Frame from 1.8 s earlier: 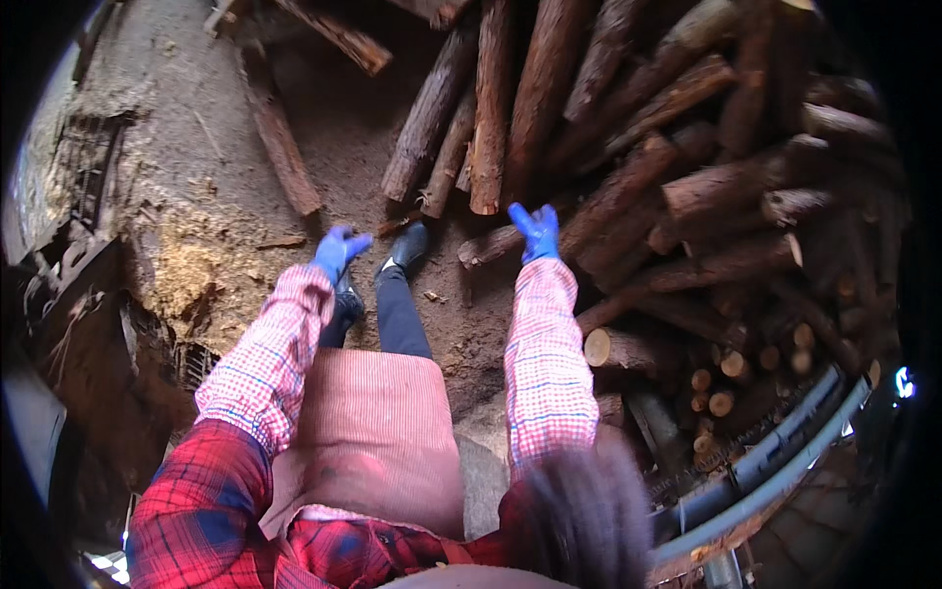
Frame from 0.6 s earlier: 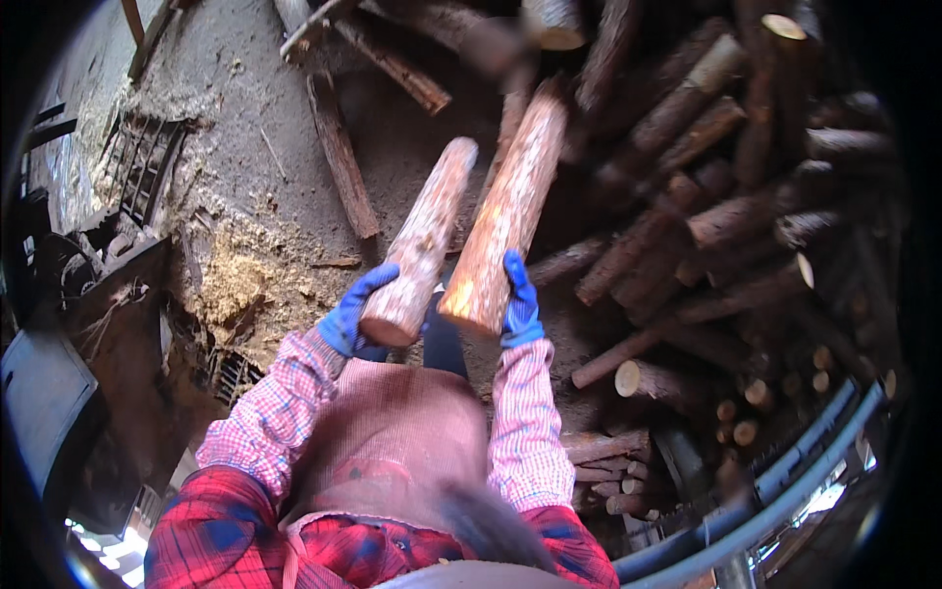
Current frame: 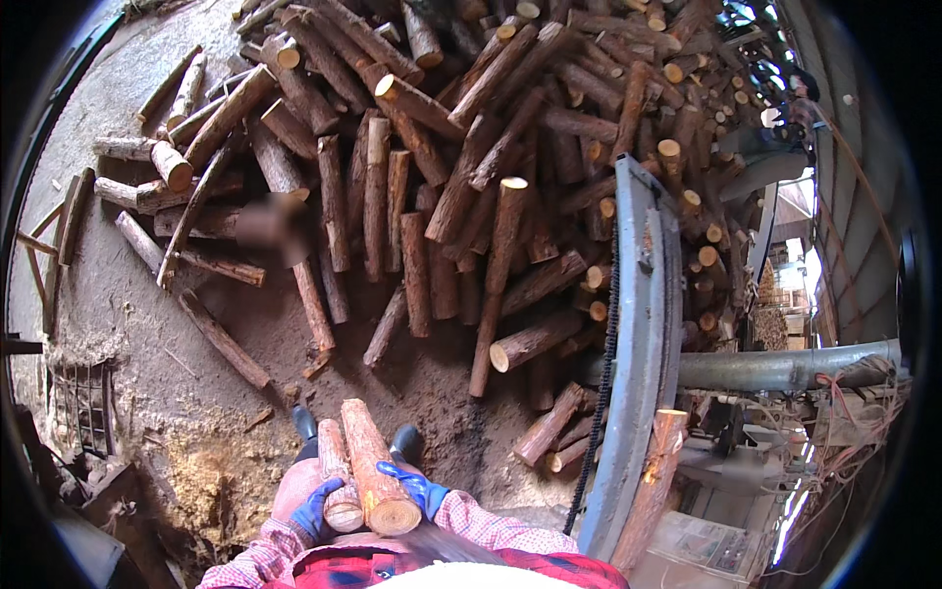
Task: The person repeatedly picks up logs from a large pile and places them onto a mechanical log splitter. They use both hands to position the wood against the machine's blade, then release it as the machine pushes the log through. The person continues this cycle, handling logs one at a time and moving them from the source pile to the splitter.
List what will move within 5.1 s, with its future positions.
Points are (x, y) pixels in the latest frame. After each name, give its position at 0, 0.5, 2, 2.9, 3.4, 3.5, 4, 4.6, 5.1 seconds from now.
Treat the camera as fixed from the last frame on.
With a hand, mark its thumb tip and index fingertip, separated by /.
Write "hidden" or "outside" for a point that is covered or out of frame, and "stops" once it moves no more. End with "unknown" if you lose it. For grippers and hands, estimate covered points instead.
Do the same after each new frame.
grey-barked log: (337, 474) (588, 399) (642, 463) (729, 275) (674, 308) (656, 429) stops
thick reddish log: (375, 468) (641, 412) (671, 468) stops
reddish-brown log: hidden hidden hidden (392, 425) (392, 425) (392, 425) (392, 425) (396, 444) (375, 511)
left hand: (340, 480)/(361, 485) (553, 466)/(560, 430) (603, 495)/(595, 482) (574, 440)/(547, 404) (387, 512)/(373, 504) (375, 518)/(364, 513) (304, 452)/(302, 463) (357, 443)/(358, 440) (348, 482)/(366, 490)
right hand: (379, 462)/(363, 464) (642, 450)/(619, 428) (643, 488)/(637, 473) (696, 314)/(727, 295) (652, 360)/(684, 340) (616, 406)/(650, 384) (403, 526)/(415, 521) (395, 460)/(391, 460) (405, 536)/(390, 525)

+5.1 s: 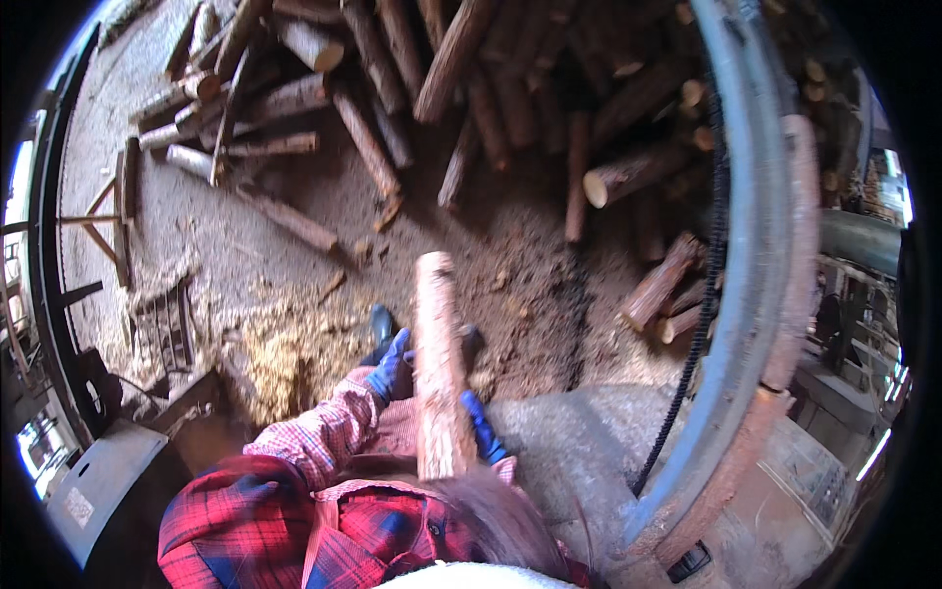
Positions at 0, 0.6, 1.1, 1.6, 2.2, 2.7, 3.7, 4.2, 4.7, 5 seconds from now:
reddish-brown log: (439, 365) (661, 132) (784, 90) (793, 115) (807, 158) (807, 158) (807, 158) (807, 158) hidden hidden
rough brown log: (453, 56) (453, 56) (453, 56) (453, 56) (453, 56) (451, 56) (460, 150) hidden (812, 143) (789, 359)
left hand: (403, 328)/(430, 339) (659, 97)/(655, 75) (484, 223)/(451, 204) (355, 374)/(362, 374) (355, 267)/(360, 276) (440, 124)/(447, 134) (486, 167)/(465, 163) (614, 113)/(588, 80) (372, 259)/(364, 266) (320, 313)/(323, 319)
right hand: (467, 397)/(454, 383) (631, 307)/(669, 225) (784, 138)/(809, 125) (787, 179)/(822, 171) (539, 84)/(551, 99) outside/(469, 4) (475, 142)/(444, 149) (828, 103)/(844, 91) (755, 165)/(783, 162) (462, 274)/(482, 234)

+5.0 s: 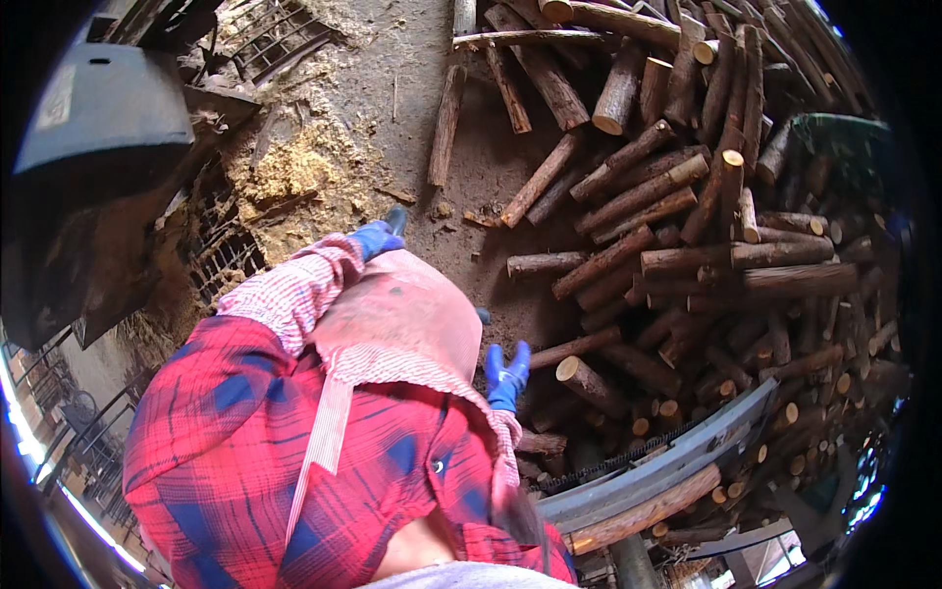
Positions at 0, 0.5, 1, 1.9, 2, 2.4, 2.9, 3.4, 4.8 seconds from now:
slender brown log: (446, 125) (446, 125) (454, 149) (677, 475) (688, 528) (692, 486) (484, 587) stops
flaky reddish log: (603, 262) (603, 262) (603, 262) (603, 262) (603, 262) (603, 262) (603, 262) (603, 262) (656, 447)
grey log with twig stub: (548, 264) (548, 264) (548, 264) (548, 264) (548, 264) (548, 264) (548, 264) (548, 264) (559, 336)
left hand: (404, 244)/(394, 241) (437, 153)/(414, 150) (458, 153)/(456, 168) (664, 440)/(660, 453) (682, 505)/(682, 504) (552, 360)/(546, 345) (460, 282)/(446, 283) (515, 276)/(506, 252) (532, 317)/(538, 316)
right hand: (495, 349)/(523, 344) (458, 267)/(473, 257) (450, 271)/(471, 272) (581, 463)/(607, 469) (635, 503)/(654, 520) (639, 487)/(662, 499) (618, 436)/(646, 444) (552, 295)/(568, 305) (604, 467)/(606, 452)

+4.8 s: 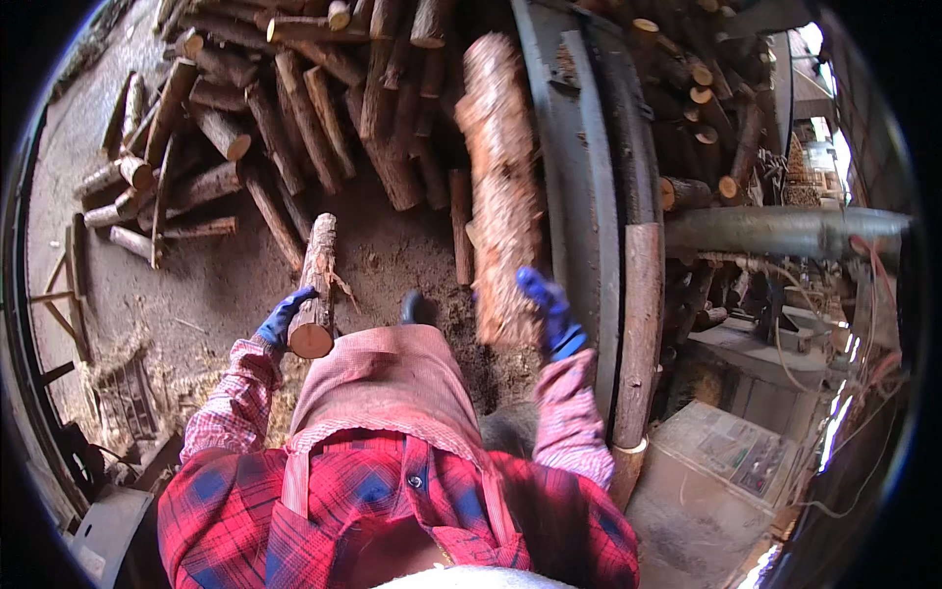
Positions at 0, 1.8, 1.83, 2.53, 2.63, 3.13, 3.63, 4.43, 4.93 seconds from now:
flaky reddish log: (500, 191) (630, 244) (630, 244) (630, 244) (630, 244) (630, 244) (630, 244) (630, 244) hidden
grey log with twig stub: (313, 287) (388, 346) (375, 328) (697, 48) (640, 73) (591, 166) stops
left hand: (308, 301)/(318, 291) (365, 313)/(394, 290) (352, 299)/(380, 283) (457, 245)/(422, 191) (379, 271)/(349, 239) (289, 379)/(289, 389) (250, 354)/(249, 366) (265, 344)/(268, 353) (302, 238)/(281, 248)
right hand: (518, 273)/(504, 261) (386, 404)/(442, 340) (373, 409)/(429, 345) (662, 91)/(704, 86) (620, 140)/(661, 124) (530, 214)/(575, 189) (421, 349)/(427, 356) (407, 383)/(414, 379) (440, 377)/(446, 375)

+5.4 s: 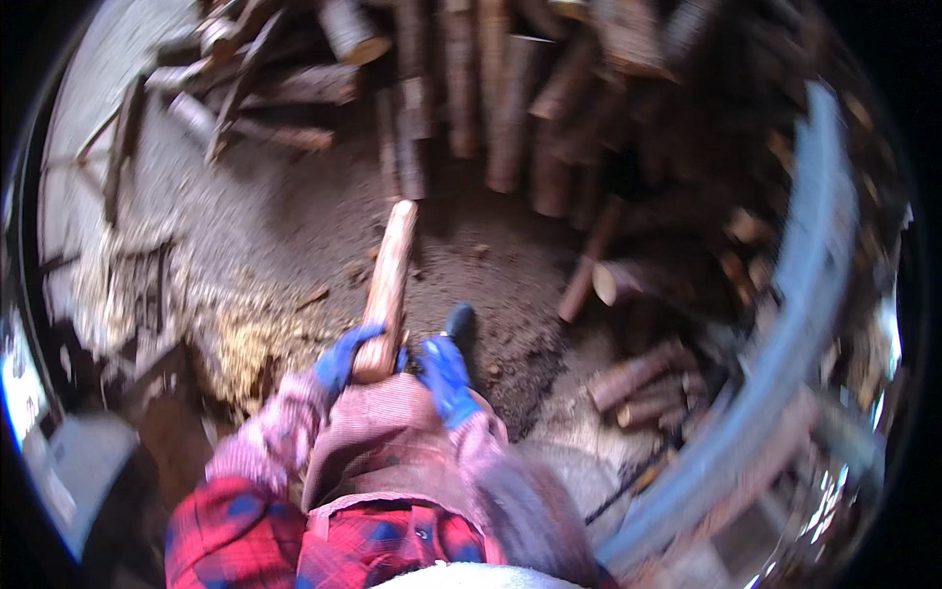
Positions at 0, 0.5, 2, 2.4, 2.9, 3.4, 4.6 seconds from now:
slender orange-brown log: (386, 290) (852, 426) (739, 482) (739, 482) (739, 482) (739, 482) (698, 516)
knotted brown log: (389, 143) (389, 143) (389, 143) (397, 181) (344, 289) (746, 417) (727, 496)
slender greyish log: (412, 155) (412, 155) (412, 155) (412, 150) (393, 284) (706, 455) (768, 532)
left hand: (382, 322)/(403, 340) (630, 477)/(656, 410) (377, 282)/(370, 284) (424, 235)/(400, 220) (380, 318)/(391, 320) (615, 519)/(628, 459) (744, 555)/(761, 511)
right hand: (426, 351)/(428, 338) (796, 424)/(818, 381) (438, 279)/(452, 273) (410, 184)/(424, 170) (406, 308)/(396, 308) (617, 531)/(653, 480) (679, 523)/(711, 522)

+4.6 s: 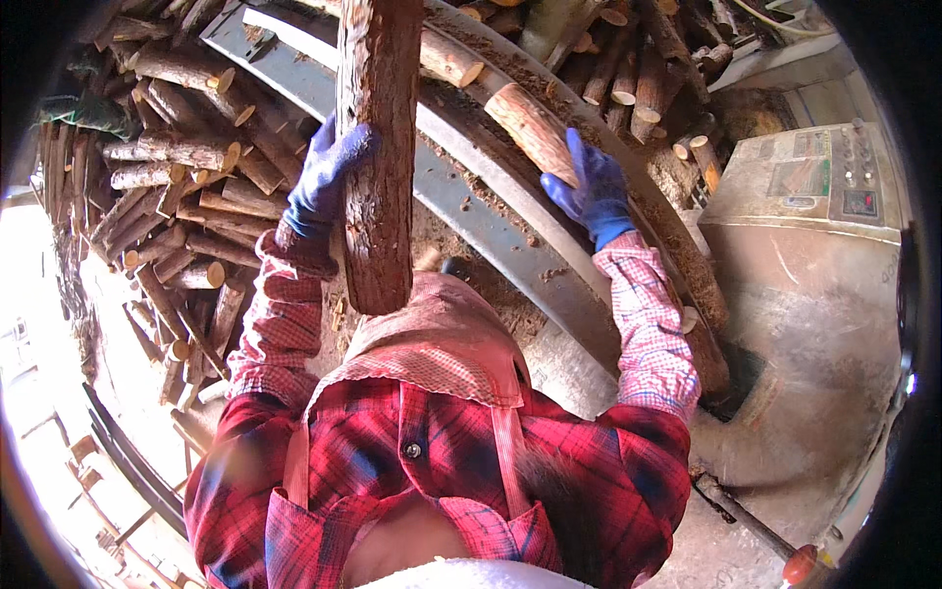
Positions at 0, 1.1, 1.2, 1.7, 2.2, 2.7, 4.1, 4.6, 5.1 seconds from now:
knotted brown log: (377, 147) (310, 86) (271, 113) (419, 195) (327, 24) (344, 21) hidden hidden hidden
slender greyish log: (446, 57) (460, 55) (441, 60) (505, 136) hidden hidden hidden hidden hidden
thin reddish log: hidden (356, 251) (356, 251) (356, 251) (356, 251) (356, 251) (340, 253) (346, 279) (285, 357)
straight pinkish-brown log: (400, 175) (400, 175) (400, 175) (400, 175) (400, 175) (400, 175) (400, 179) (369, 245) (350, 338)
left hand: (364, 133)/(377, 102) (292, 103)/(269, 16) (223, 105)/(204, 31) (414, 200)/(440, 178) (241, 164)/(210, 113) (351, 409)/(354, 417) (344, 272)/(334, 255) (377, 314)/(366, 306) (328, 376)/(345, 385)
right hand: (548, 176)/(571, 128) (498, 113)/(510, 65) (502, 119)/(510, 68) (518, 213)/(550, 157) (349, 119)/(383, 21) (407, 64)/(415, 11) (438, 198)/(458, 170) (413, 260)/(418, 263) (396, 371)/(400, 373)

